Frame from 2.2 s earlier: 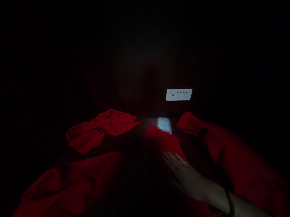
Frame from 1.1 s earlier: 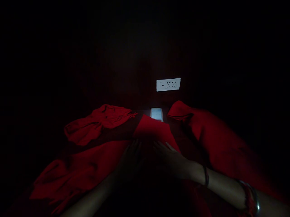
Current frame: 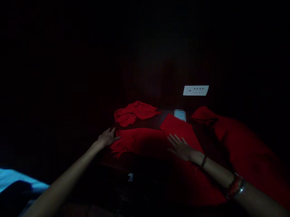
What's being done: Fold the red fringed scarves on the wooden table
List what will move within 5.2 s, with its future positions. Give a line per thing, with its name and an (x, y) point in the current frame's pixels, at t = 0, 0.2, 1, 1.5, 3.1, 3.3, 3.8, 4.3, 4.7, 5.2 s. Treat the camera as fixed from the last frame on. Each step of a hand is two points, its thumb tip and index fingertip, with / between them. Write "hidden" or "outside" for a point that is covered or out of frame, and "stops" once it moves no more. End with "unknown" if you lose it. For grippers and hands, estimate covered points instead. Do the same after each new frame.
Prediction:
red fringed scarf: (165, 142) (164, 142) (162, 142) (183, 156) (180, 151) (175, 143) (180, 151) (178, 149) (172, 152) (167, 145)
left hand: (124, 135)/(119, 127) (114, 132)/(114, 130) unknown
right hand: (167, 149)/(168, 137) (158, 144)/(159, 133) (154, 132)/(152, 119) (191, 123)/(186, 122) (184, 102)/(180, 100) (187, 101)/(182, 99) (181, 127)/(179, 125) (183, 145)/(185, 138) (181, 155)/(176, 142) (177, 139)/(176, 131)

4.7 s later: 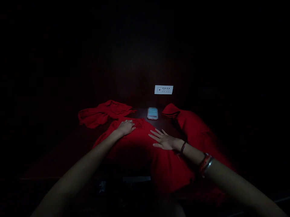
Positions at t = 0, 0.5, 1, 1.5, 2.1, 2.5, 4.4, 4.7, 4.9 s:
red fringed scarf: (145, 146) (141, 140) (137, 137) (139, 136) (135, 133) (134, 132) (133, 133) (136, 130) (137, 136)
left hand: (135, 128)/(135, 127) (128, 126)/(130, 119) (126, 126)/(127, 122) (122, 126)/(124, 122) (150, 143)/(153, 136) (149, 144)/(149, 145) (151, 152)/(150, 150) (147, 139)/(150, 138) (127, 126)/(126, 120)
right hand: (153, 145)/(149, 135) (149, 132)/(149, 125) (150, 132)/(148, 125) (167, 131)/(168, 131) (182, 124)/(177, 118) (158, 127)/(158, 127) (154, 132)/(154, 125) (158, 136)/(160, 126) (157, 139)/(158, 129)

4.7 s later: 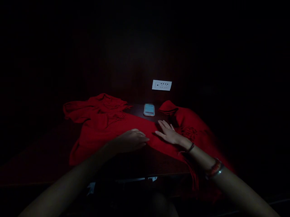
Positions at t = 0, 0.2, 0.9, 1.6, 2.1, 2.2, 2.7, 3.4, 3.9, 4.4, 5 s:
red fringed scarf: (131, 127) (132, 133) (130, 135) (129, 136) (129, 136) (129, 136) (128, 136) (132, 133) stops
left hand: (143, 137)/(146, 135) (121, 122)/(120, 116) (115, 117)/(116, 118) (115, 118)/(116, 120) (117, 121)/(118, 120) (119, 120)/(121, 120) (122, 120)/(118, 118) (119, 123)/(125, 113) (127, 122)/(125, 123) (116, 124)/(119, 122) (123, 115)/(118, 108)
right hand: (154, 133)/(157, 123) (154, 136)/(155, 126) (124, 122)/(120, 121) (124, 122)/(122, 122) (126, 121)/(125, 121) (125, 119)/(124, 120) (125, 117)/(123, 117) (148, 125)/(146, 121) (147, 124)/(145, 123) (131, 121)/(128, 121) (129, 119)/(127, 119)

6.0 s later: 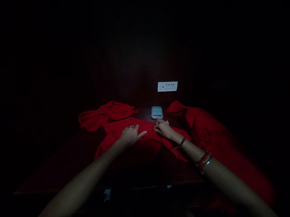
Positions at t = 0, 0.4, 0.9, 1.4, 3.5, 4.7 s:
red fringed scarf: (145, 141) (145, 141) (146, 142) (145, 139) (149, 134) (150, 135)
left hand: (145, 132)/(138, 127) (154, 130)/(145, 125) (154, 128)/(145, 126) (141, 127)/(140, 122) (136, 126)/(136, 124) (125, 132)/(128, 126)
right hand: (155, 129)/(153, 130) (155, 121)/(151, 122) (156, 127)/(155, 127) (154, 126)/(152, 128) (175, 120)/(176, 124) (216, 136)/(207, 131)

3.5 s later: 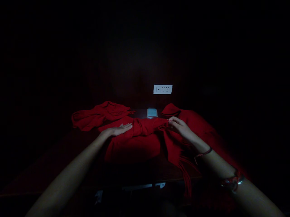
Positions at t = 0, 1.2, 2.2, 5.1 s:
red fringed scarf: (144, 134) (145, 135) (148, 136) (145, 143)
left hand: (132, 126)/(132, 124) (121, 132)/(124, 127) (142, 123)/(142, 125) (121, 154)/(128, 129)
right hand: (169, 121)/(170, 124) (206, 136)/(198, 132) (166, 151)/(160, 150) (157, 151)/(158, 131)

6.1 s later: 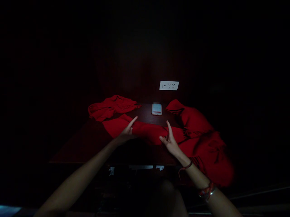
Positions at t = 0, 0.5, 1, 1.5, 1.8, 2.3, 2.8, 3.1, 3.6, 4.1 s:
left hand: (141, 138)/(138, 120) (128, 124)/(128, 115) (132, 130)/(135, 122) (128, 137)/(136, 122) (126, 137)/(135, 122) (136, 132)/(133, 134) (137, 129)/(134, 129) (135, 134)/(134, 135) (132, 136)/(128, 136) (134, 135)/(136, 130)
right hand: (160, 138)/(166, 123) (162, 137)/(164, 122) (144, 147)/(137, 140) (138, 142)/(135, 133) (144, 147)/(136, 144) (162, 140)/(160, 133) (159, 138)/(164, 128) (160, 137)/(165, 125) (161, 141)/(160, 129) (147, 128)/(146, 124)

